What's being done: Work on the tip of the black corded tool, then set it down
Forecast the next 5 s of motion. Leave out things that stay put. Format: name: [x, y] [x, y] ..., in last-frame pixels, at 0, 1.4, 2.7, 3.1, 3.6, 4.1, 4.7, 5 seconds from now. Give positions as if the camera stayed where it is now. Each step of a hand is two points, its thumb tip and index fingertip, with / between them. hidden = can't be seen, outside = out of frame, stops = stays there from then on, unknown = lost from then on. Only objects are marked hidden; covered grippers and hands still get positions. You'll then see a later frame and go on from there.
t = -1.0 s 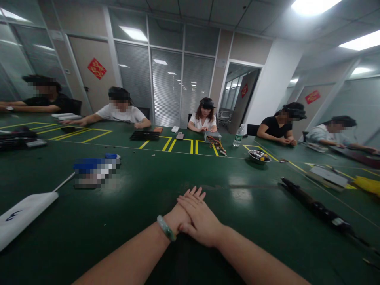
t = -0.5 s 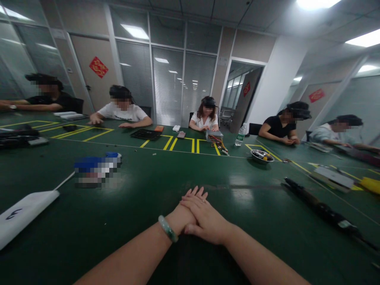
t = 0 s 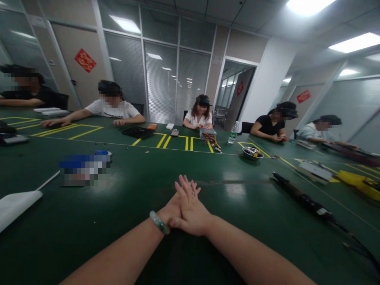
black corded electric screwdriver: [301, 197] [295, 195] [161, 187] [164, 188] [168, 187] [175, 188] stops
left hand: [199, 218]/[201, 190] [203, 207]/[202, 187] [196, 195]/[198, 181] [198, 198]/[197, 184] [197, 197]/[195, 185] [198, 200]/[201, 189] [199, 197]/[201, 193] [198, 197]/[200, 194]
right hand: [168, 226]/[176, 184] [309, 196]/[315, 200] [241, 219]/[238, 215] [228, 178]/[226, 178] [220, 188]/[220, 190] [209, 202]/[209, 201] [216, 204]/[217, 204] [212, 199]/[212, 200]

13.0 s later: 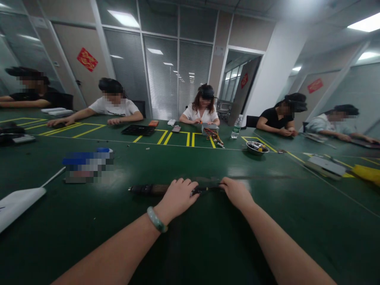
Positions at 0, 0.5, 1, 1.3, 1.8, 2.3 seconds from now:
right hand: [223, 189]/[224, 191] [213, 193]/[208, 189] [212, 193]/[210, 194] [211, 194]/[210, 195] [209, 194]/[209, 194] [208, 193]/[207, 193]

